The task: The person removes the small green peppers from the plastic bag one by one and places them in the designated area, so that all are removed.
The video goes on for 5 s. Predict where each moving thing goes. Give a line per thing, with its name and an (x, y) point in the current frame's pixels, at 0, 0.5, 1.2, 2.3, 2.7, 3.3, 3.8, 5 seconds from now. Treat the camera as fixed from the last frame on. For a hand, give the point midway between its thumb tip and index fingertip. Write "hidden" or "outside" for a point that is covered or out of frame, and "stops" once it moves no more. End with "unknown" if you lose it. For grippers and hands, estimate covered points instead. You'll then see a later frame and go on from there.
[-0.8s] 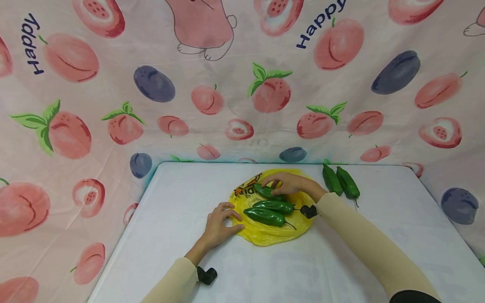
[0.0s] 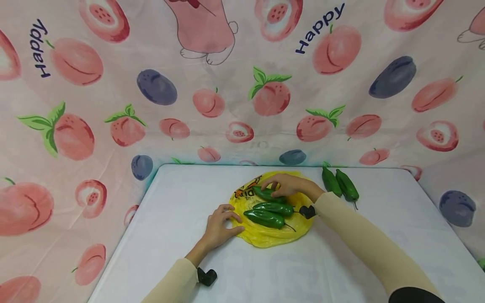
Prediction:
green pepper: (268, 194) (272, 193) (272, 177) (295, 174) (312, 175) (337, 175) (359, 180) (364, 184)
right hand: (267, 193) (270, 192) (272, 175) (295, 173) (312, 173) (339, 175) (357, 177) (361, 181)

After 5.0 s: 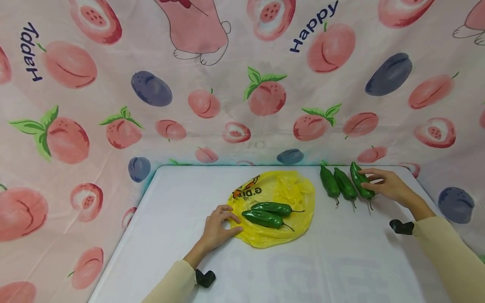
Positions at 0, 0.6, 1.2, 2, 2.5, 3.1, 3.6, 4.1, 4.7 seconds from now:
green pepper: (361, 182) (358, 183) (356, 184) (354, 185) stops
right hand: (359, 179) (357, 181) (355, 182) (357, 181) (362, 177) (364, 165) (358, 164) (343, 162) (324, 161)

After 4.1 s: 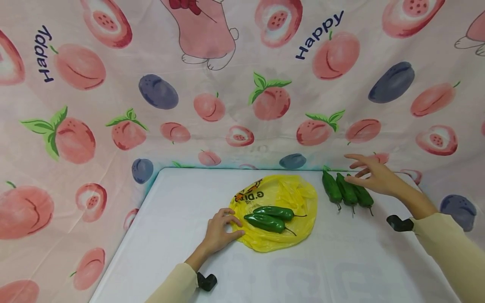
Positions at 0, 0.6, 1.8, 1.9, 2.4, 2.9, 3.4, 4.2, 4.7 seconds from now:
right hand: (345, 168) (326, 166) (299, 174) (296, 175) (286, 183) (280, 190) (272, 198) (272, 211) (273, 212)

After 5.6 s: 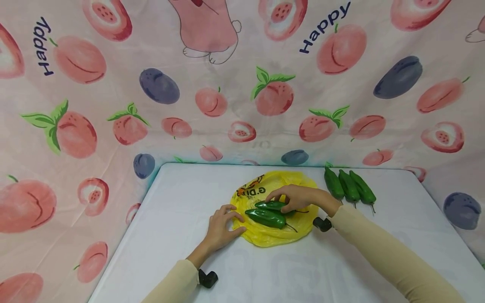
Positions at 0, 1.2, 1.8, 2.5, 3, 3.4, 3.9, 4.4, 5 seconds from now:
green pepper: (275, 206) (277, 198) (289, 202) (311, 209) (323, 213) (332, 217) (339, 223) (345, 227) (347, 230)
right hand: (275, 207) (277, 198) (289, 203) (312, 209) (323, 212) (332, 215) (338, 219) (345, 224) (347, 226)

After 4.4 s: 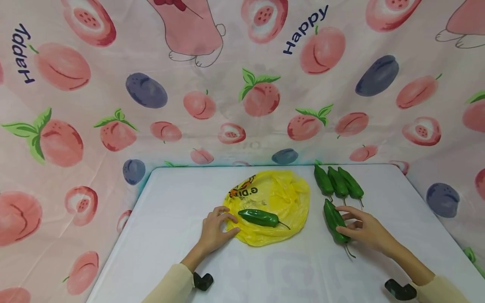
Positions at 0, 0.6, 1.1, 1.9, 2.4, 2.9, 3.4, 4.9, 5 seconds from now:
right hand: (335, 219) (337, 221) (337, 219) (337, 219) (337, 219) (337, 218) (333, 209) (317, 194) (314, 193)

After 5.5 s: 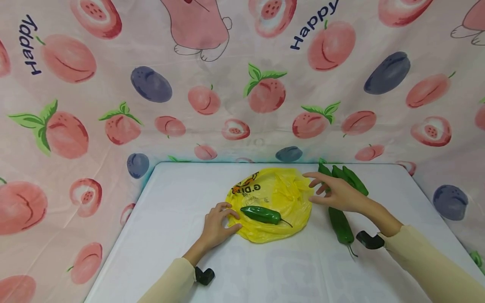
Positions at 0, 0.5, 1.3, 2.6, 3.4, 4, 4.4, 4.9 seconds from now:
green pepper: (261, 215) (261, 215) (261, 215) (261, 215) (261, 215) (261, 215) (260, 213) (260, 204)
right hand: (307, 188) (294, 188) (273, 191) (258, 210) (257, 215) (258, 215) (257, 214) (257, 205)

